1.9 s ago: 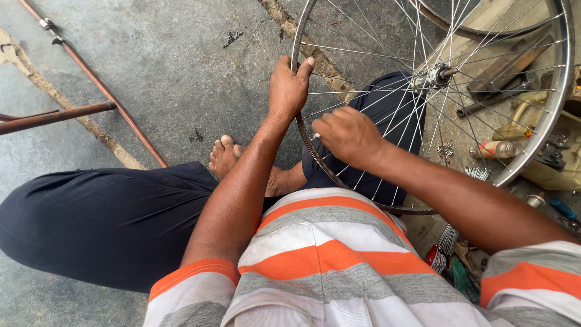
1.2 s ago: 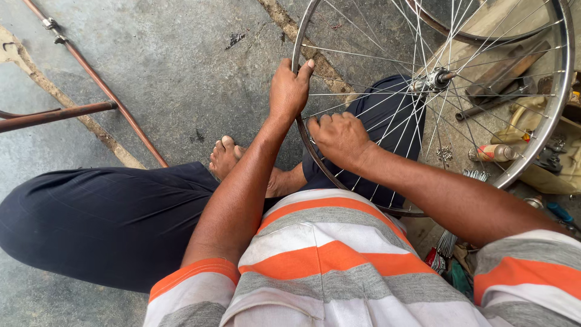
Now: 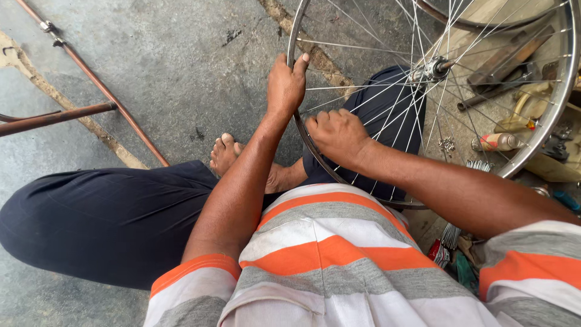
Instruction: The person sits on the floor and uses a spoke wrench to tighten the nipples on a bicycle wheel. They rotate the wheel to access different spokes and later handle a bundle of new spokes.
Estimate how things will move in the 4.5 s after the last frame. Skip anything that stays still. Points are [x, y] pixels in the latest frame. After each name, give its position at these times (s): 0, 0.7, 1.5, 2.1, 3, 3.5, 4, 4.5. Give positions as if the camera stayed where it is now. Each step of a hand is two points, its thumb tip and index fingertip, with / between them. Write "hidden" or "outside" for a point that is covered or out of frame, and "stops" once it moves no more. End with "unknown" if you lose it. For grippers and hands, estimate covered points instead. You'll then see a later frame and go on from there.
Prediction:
spoked bicycle wheel: [430, 71] [428, 77] [434, 83] [433, 78] [434, 79] [432, 81] [430, 79] [429, 77]
small round metal spoke wrench: hidden hidden [317, 143] [326, 158] [316, 134] [319, 144] [323, 154] [325, 153]
right hand: [320, 133]/[320, 128] [312, 134]/[316, 133] [326, 151]/[326, 148] [330, 166]/[332, 159] [318, 139]/[318, 129] [313, 136]/[318, 137] [331, 164]/[329, 153] [330, 165]/[321, 144]

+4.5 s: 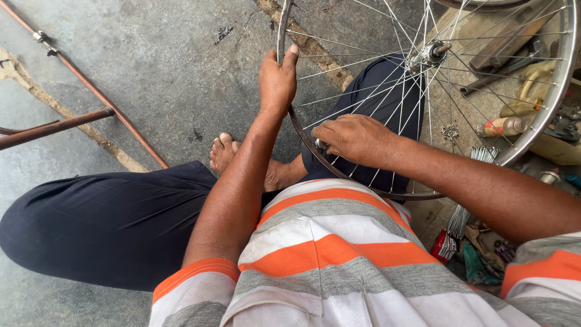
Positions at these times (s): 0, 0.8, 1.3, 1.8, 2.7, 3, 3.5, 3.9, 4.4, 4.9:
small round metal spoke wrench: [321, 144] [329, 127] [316, 140] [314, 134] [311, 121] [306, 124] [314, 135] [321, 145] stops
right hand: [327, 155]/[317, 135] [333, 141]/[319, 126] [317, 141]/[314, 132] [317, 139]/[322, 140] [314, 119]/[319, 114] [310, 126]/[314, 120] [310, 127]/[311, 120] [325, 153]/[323, 140] [323, 142]/[325, 138] [327, 149]/[324, 139]

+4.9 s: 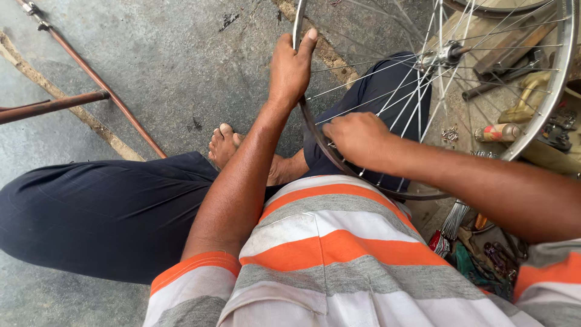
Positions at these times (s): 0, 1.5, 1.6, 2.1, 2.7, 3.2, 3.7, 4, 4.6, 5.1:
spoked bicycle wheel: [440, 56] [450, 55] [446, 55] [445, 65] [449, 65] [446, 65] [446, 64] [448, 63] [443, 61] [443, 56]
small round metal spoke wrench: [330, 144] [335, 117] [326, 124] [325, 133] [325, 142] [327, 141] [329, 141] [332, 136] [318, 116] [324, 131]
right hand: [334, 146]/[332, 135] [333, 121]/[334, 111] [326, 120]/[330, 119] [323, 135]/[329, 133] [329, 140]/[330, 134] [323, 138]/[330, 137] [336, 154]/[336, 144] [342, 146]/[337, 139] [319, 113]/[324, 113] [318, 116]/[320, 115]

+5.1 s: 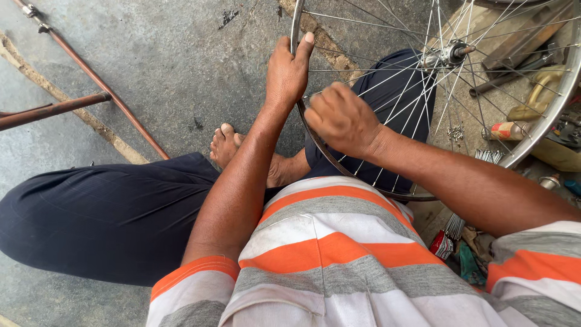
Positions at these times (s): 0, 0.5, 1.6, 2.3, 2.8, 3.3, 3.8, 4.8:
small round metal spoke wrench: [325, 134] [331, 148] [348, 122] [319, 131] [321, 125] [323, 118] [326, 110] [320, 113]
right hand: [318, 119]/[320, 118] [342, 163]/[343, 151] [347, 139]/[347, 131] [320, 137]/[322, 128] [319, 134]/[328, 134] [328, 131]/[328, 127] [330, 109]/[334, 103] [339, 123]/[337, 118]

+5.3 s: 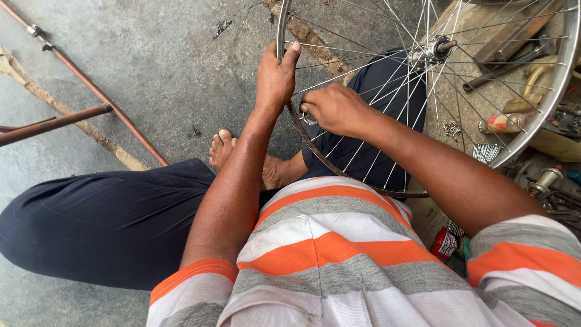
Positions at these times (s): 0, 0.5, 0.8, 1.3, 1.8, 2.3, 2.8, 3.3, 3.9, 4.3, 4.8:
spoked bicycle wheel: [430, 53] [431, 55] [426, 51] [432, 55] [429, 53] outside [380, 33] [378, 24] [368, 21] [370, 44] [363, 33]
small round metal spoke wrench: [309, 117] [307, 121] [313, 139] [320, 141] [315, 142] [252, 126] [306, 69] [297, 83] [303, 66] [308, 54] [314, 39]
left hand: [297, 45]/[291, 60] [300, 44]/[292, 58] [294, 42]/[290, 57] [299, 45]/[292, 58] [296, 44]/[288, 57] outside outside [287, 90]/[279, 65] [319, 42]/[315, 5] [326, 37]/outside [305, 39]/outside
right hand: [306, 109]/[312, 111] [308, 120]/[309, 112] [320, 145]/[315, 131] [322, 151]/[314, 134] [322, 148]/[322, 137] [248, 164]/[254, 147] [288, 81]/[304, 57] [301, 81]/[289, 71] [323, 62]/[319, 39] [329, 25]/[312, 21] [315, 43]/[296, 28]

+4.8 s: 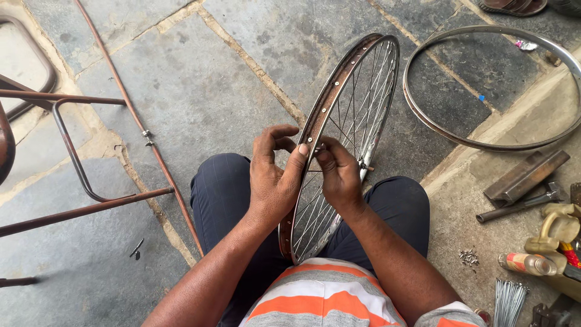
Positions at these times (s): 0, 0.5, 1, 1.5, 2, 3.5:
small round metal spoke wrench: [320, 147] [321, 145] hidden hidden hidden [302, 156]
left hand: [305, 148]/[296, 126] [305, 150]/[298, 131] [307, 152]/[300, 126] [300, 152]/[295, 126] [299, 151]/[295, 129] [298, 146]/[304, 138]
right hand: [319, 150]/[312, 139] [321, 150]/[318, 137] [324, 143]/[321, 134] [319, 140]/[315, 133] [317, 142]/[315, 133] [308, 157]/[306, 152]

